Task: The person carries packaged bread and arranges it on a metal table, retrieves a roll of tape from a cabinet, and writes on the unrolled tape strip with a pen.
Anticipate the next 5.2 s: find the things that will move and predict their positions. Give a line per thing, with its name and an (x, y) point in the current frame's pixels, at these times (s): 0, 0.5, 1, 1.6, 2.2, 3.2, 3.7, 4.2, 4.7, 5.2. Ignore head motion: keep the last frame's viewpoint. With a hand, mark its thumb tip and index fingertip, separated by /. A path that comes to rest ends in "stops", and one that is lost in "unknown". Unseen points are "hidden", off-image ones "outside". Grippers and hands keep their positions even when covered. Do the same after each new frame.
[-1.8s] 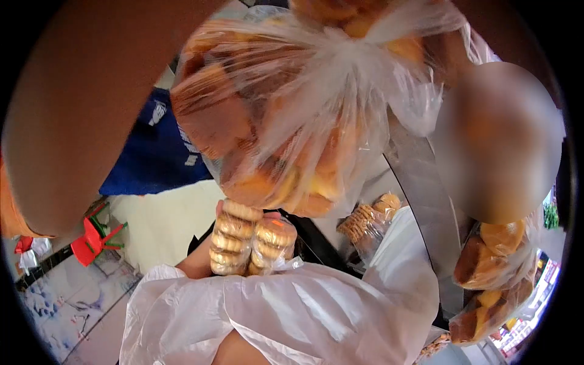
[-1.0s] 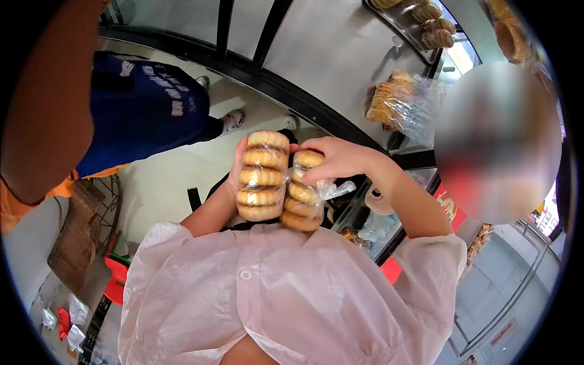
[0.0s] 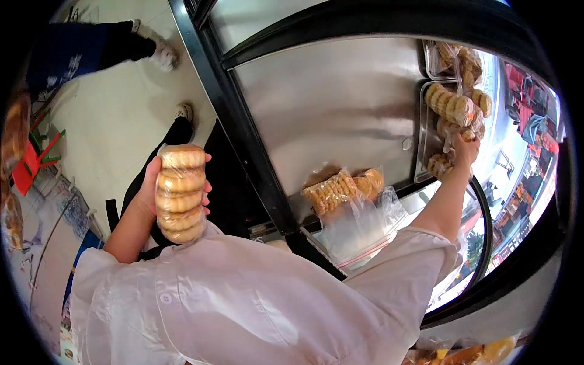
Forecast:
wrapped stack of round pastries: (181, 193) (230, 189) (276, 189) (432, 144) (447, 132) (448, 132) (450, 132) (455, 139) stops
left hand: (153, 150)/(210, 157) (251, 191)/(256, 148) (284, 193)/(298, 139) (234, 174)/(238, 134) (227, 158)/(225, 126) (216, 169)/(215, 144) (208, 173)/(207, 150) (215, 171)/(222, 142) (319, 159)/(354, 129) (432, 110)/(447, 86)
right hand: (455, 130)/(474, 134) (399, 144)/(411, 135) (257, 193)/(307, 149) (434, 149)/(456, 149) (449, 129)/(473, 139) (443, 118)/(450, 143) (433, 120)/(440, 123) (327, 120)/(338, 116) (237, 210)/(251, 209) (190, 229)/(195, 229)

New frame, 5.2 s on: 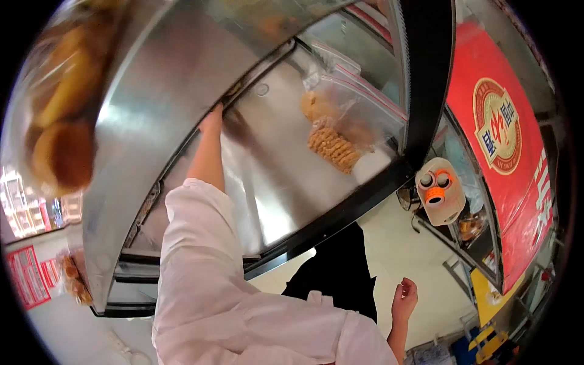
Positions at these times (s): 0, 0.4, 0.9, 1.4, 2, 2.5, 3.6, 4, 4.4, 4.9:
red sliding cabinet door: hidden hidden hidden hidden hidden (251, 279) (270, 251) (244, 260) (238, 257) (242, 253)
left hand: (222, 104)/(200, 107) (219, 93)/(200, 104) (196, 87)/(186, 81) (381, 226)/(375, 199) (254, 273)/(249, 260) (245, 265)/(242, 248) (298, 273)/(293, 261) (291, 267)/(286, 263) (283, 275)/(280, 273) (279, 279)/(278, 277)
right hand: (401, 287)/(404, 281) (369, 296)/(374, 290) (372, 318)/(378, 314) (375, 341)/(376, 339) (387, 324)/(390, 319) (371, 303)/(376, 297) (285, 228)/(288, 213) (255, 245)/(257, 229) (251, 244)/(245, 235) (279, 197)/(280, 202)

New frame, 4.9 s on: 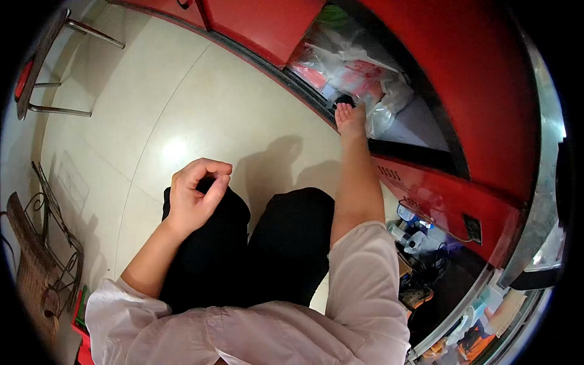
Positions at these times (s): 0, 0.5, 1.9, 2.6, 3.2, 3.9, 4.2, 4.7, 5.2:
bubble-wrapped pack of orange tape rolls: (365, 89) (374, 85) (322, 120) (323, 136) (317, 132) (323, 132) (320, 152) (314, 179) (377, 219)
orange tape roll: hidden hidden hidden (319, 146) (306, 133) hidden hidden hidden hidden
left hand: (226, 177)/(227, 170) (234, 173)/(236, 168) (307, 107)/(322, 110) (302, 114)/(328, 124) (298, 106)/(313, 112) (301, 107)/(323, 115) (305, 118)/(322, 130) (310, 152)/(323, 159) (377, 190)/(380, 204)
right hand: (365, 100)/(352, 103) (402, 85)/(402, 83) (327, 134)/(334, 125) (321, 144)/(327, 137) (332, 163)/(340, 162) (324, 151)/(336, 135) (334, 166)/(332, 161) (324, 181)/(330, 177) (384, 229)/(391, 229)

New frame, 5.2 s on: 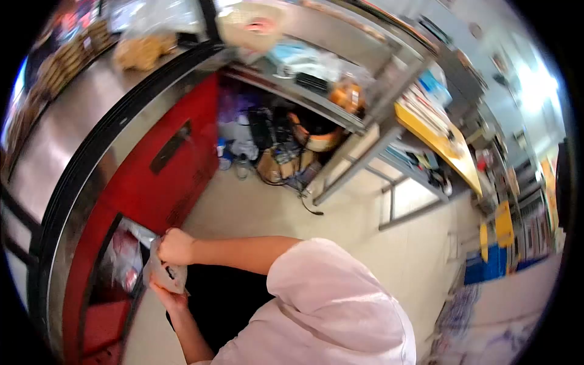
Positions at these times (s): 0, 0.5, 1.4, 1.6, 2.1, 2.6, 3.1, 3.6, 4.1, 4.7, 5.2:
bubble-wrapped pack of orange tape rolls: (167, 269) (214, 271) (188, 281) (180, 288) (178, 308) (187, 319) (179, 319) (183, 319) (191, 317) (181, 313) (194, 302)
orange tape roll: hidden hidden hidden hidden (173, 313) (182, 321) (184, 321) (186, 321) (188, 321) hidden hidden
left hand: (149, 276)/(161, 264) (212, 299)/(194, 286) (203, 286)/(181, 273) (192, 294)/(163, 282) (190, 311)/(162, 310) (197, 321)/(173, 318) (190, 327)/(163, 318) (195, 331)/(173, 318) (198, 329)/(171, 321) (189, 323)/(164, 315) (205, 312)/(190, 307)
right hand: (168, 267)/(171, 255) (246, 267)/(239, 258) (213, 272)/(212, 268) (182, 279)/(185, 275) (160, 310)/(160, 302) (167, 317)/(171, 313) (171, 326)/(164, 326) (165, 325)/(159, 323) (160, 312)/(152, 310) (175, 315)/(170, 311) (203, 304)/(200, 301)

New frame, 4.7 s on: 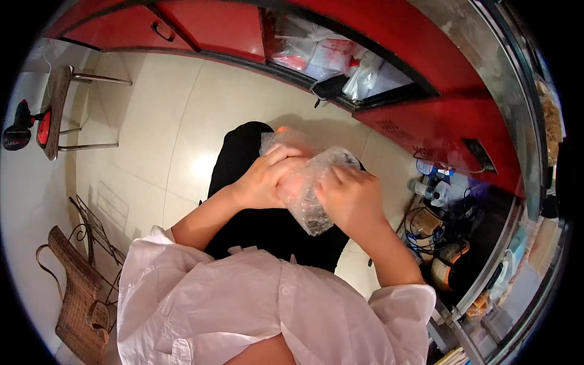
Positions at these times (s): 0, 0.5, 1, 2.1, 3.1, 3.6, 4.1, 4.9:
red sliding cabinet door: (217, 29) (217, 29) (217, 29) (217, 29) (217, 29) (217, 29) (229, 26) (276, 47)
bubble-wrapped pack of orange tape rolls: (308, 181) (317, 187) (310, 196) (314, 224) (300, 210) (309, 73) (337, 58) hidden
orange tape roll: hidden hidden hidden hidden (382, 205) (381, 228) (365, 243) (378, 246)
left hand: (299, 197)/(307, 162) (313, 210)/(321, 196) (299, 212)/(318, 165) (276, 207)/(293, 170) (281, 223)/(302, 175) (322, 59)/(319, 61) (263, 43)/(263, 36) (332, 105)/(329, 102)
right hand: (318, 189)/(330, 188) (333, 219)/(339, 218) (331, 239)/(334, 236) (356, 246)/(360, 239) (380, 198)/(388, 196) (383, 216)/(390, 221) (360, 234)/(378, 237) (370, 236)/(388, 238)

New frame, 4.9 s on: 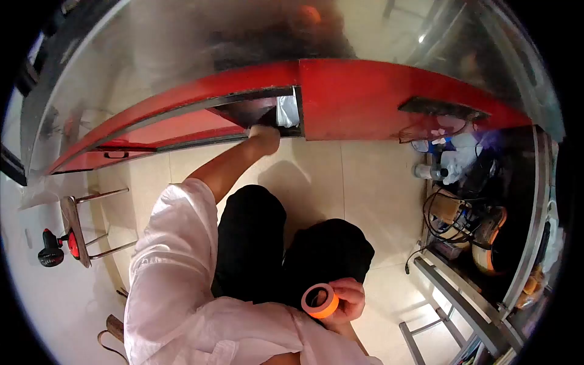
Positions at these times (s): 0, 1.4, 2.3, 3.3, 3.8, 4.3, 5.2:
red sliding cabinet door: (190, 127) (197, 116) stops
orange tape roll: (320, 301) (357, 308) hidden hidden hidden hidden hidden
left hand: (271, 145)/(269, 143) (360, 282)/(360, 281) unknown
right hand: (309, 291)/(334, 288) (364, 311)/(376, 306) unknown

